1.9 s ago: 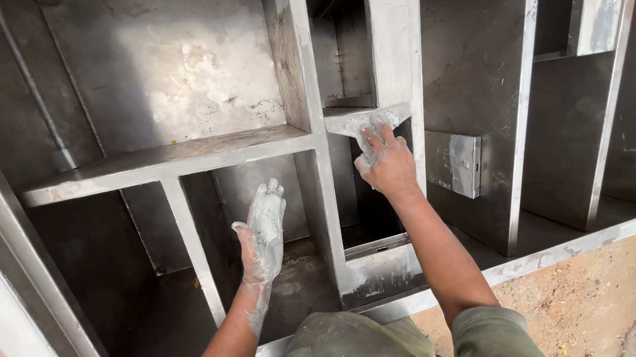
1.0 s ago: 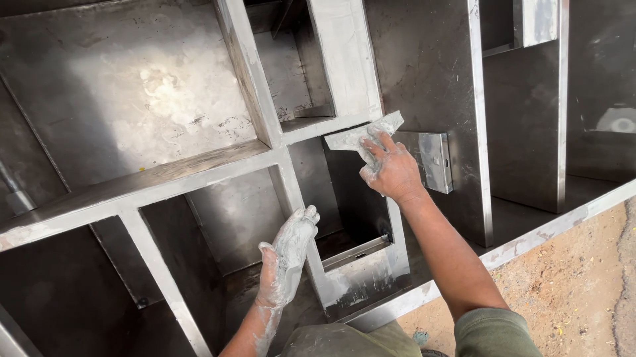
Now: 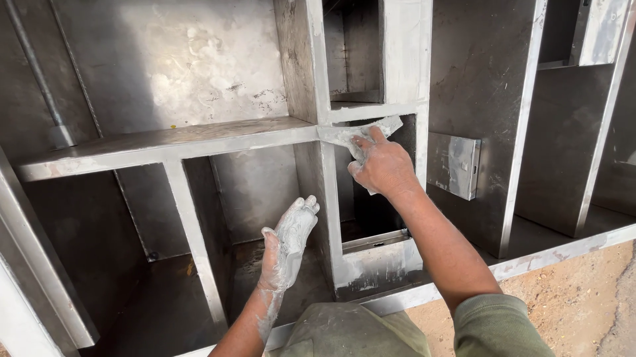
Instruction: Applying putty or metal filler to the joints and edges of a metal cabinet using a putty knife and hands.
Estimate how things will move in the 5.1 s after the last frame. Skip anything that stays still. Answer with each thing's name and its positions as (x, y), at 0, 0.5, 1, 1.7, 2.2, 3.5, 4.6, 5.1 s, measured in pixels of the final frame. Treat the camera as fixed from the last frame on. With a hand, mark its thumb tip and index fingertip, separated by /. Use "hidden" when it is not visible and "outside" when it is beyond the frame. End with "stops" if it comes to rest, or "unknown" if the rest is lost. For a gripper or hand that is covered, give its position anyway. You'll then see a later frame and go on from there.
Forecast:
wide putty knife: (360, 137) (392, 136) (413, 107) (322, 281) (404, 136) outside outside outside
left hand: (265, 231)/(301, 204) (274, 221)/(311, 196) (259, 234)/(300, 202) (246, 211)/(264, 175) (244, 289)/(262, 246) outside/(227, 352) outside outside
right hand: (352, 167)/(357, 137) (389, 163)/(390, 137) (409, 130)/(436, 110) (327, 301)/(336, 279) (389, 151)/(397, 134) outside outside outside

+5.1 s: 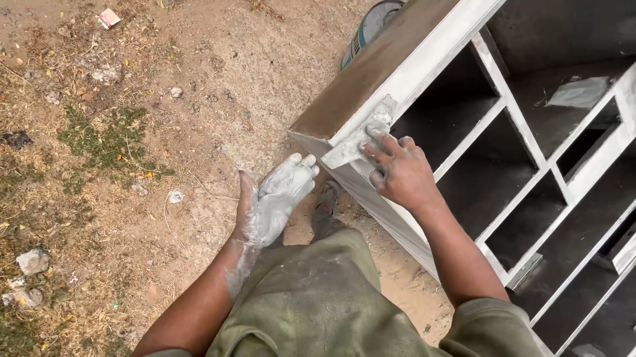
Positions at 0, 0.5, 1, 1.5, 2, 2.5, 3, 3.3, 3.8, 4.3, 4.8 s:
wide putty knife: (363, 138) (384, 171) (420, 135) (450, 84) (474, 38) outside (436, 37) (358, 107) (352, 164) (373, 154) (397, 170)
left hand: (238, 169)/(298, 156) (244, 156)/(299, 155) (277, 147)/(322, 144) (310, 120)/(348, 120) (320, 102)/(355, 106) (316, 69)/(350, 85) (217, 47)/(267, 80) outside/(260, 46) (218, 26)/(272, 81) (330, 70)/(352, 122) (411, 56)/(426, 104)
right hand: (374, 176)/(363, 147) (396, 208)/(385, 177) (429, 169)/(420, 141) (457, 121)/(451, 91) (480, 74)/(473, 43) outside (436, 52)/(440, 43) (352, 126)/(364, 122) (320, 180)/(348, 166) (339, 171)/(368, 158) (363, 185)/(392, 175)

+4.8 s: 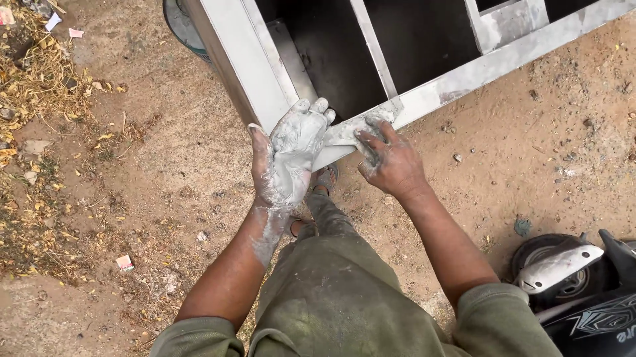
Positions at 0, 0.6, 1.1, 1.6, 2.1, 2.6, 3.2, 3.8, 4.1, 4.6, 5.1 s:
wide putty knife: (360, 131) (394, 139) (417, 144) (428, 95) (244, 200) (176, 192) (215, 72) (464, 69) (372, 109) outside outside
left hand: (247, 128)/(305, 104) (275, 105)/(318, 95) (274, 67)/(328, 62) (157, 83)/(227, 87) (60, 50)/(155, 50) (96, 125)/(201, 157) (131, 17)/(259, 64) outside outside outside outside
right hand: (359, 175)/(363, 138) (393, 175)/(392, 143) (416, 178)/(416, 149) (432, 94)/(430, 101) (243, 209)/(259, 199) (176, 223)/(185, 185) (236, 144)/(204, 83) (444, 87)/(468, 87) (360, 128)/(372, 138) (124, 4)/outside outside

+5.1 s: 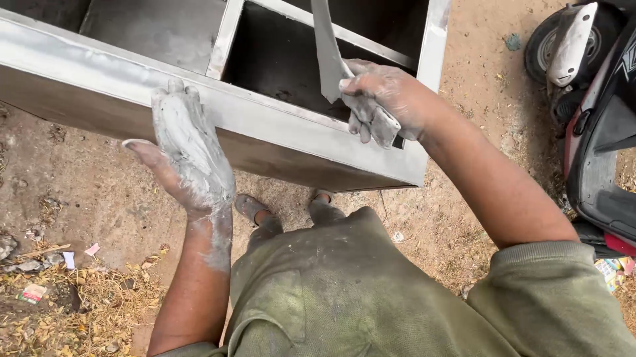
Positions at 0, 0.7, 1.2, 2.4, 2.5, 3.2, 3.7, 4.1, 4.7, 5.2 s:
wide putty knife: (335, 69) (405, 81) (398, 98) (390, 67) (334, 101) (89, 171) (58, 162) (93, 109) (71, 51) (115, 96)
left hand: (126, 154)/(157, 92) (154, 146)/(183, 96) (182, 156)/(205, 111) (93, 165)/(138, 108) (77, 151)/(115, 93) outside outside outside outside outside
right hand: (347, 86)/(329, 67) (415, 107)/(413, 81) (416, 108)/(428, 113) (390, 103)/(391, 71) (327, 144)/(331, 101) (101, 217)/(104, 172) (69, 196)/(58, 153) (41, 176)/(67, 129) (35, 88)/(88, 54) (65, 142)/(114, 110)

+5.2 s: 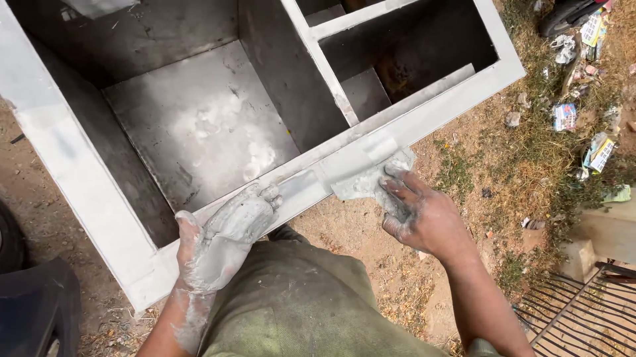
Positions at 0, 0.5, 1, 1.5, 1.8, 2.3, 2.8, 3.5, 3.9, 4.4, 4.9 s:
wide putty knife: (376, 181) (393, 203) (286, 194) (254, 301) (304, 307) (229, 217) (182, 251) (129, 270) (168, 355) outside (193, 294)
left hand: (176, 215)/(255, 195) (168, 220)/(239, 195) (90, 271)/(184, 200) (187, 275)/(260, 216) (116, 287)/(243, 202) outside/(110, 183) outside/(134, 199) outside/(116, 188) outside/(67, 256) (55, 256)/(176, 187) outside/(197, 243)
right hand: (386, 229)/(385, 190) (401, 237)/(396, 202) (295, 234)/(297, 190) (254, 345)/(254, 310) (328, 355)/(302, 303) (230, 259)/(239, 214) (179, 307)/(188, 253) (123, 319)/(133, 268) outside outside (245, 300)/(197, 313)

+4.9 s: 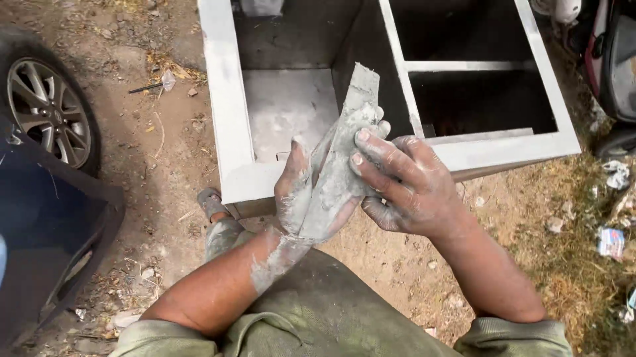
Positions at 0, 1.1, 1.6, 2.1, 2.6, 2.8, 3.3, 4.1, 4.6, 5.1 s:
wide putty knife: (345, 154) (381, 166) (504, 143) (581, 152) (498, 156) (506, 151) (521, 141) (303, 154) (301, 166) (237, 222)
left hand: (286, 146)/(361, 121) (278, 252)/(290, 167) (464, 138)/(469, 109) (457, 84)/(459, 56) (453, 87)/(508, 37) (465, 112)/(500, 72) (470, 133)/(481, 92) (197, 296)/(222, 212) (76, 209)/(173, 104) (136, 215)/(179, 127)
right hand: (365, 184)/(357, 154) (413, 165)/(383, 166) (537, 164)/(508, 147) (598, 170)/(595, 137) (526, 158)/(511, 160) (472, 160)/(450, 145) (561, 147)/(528, 137) (336, 137)/(302, 149) (328, 192)/(310, 191) (284, 243)/(258, 206)

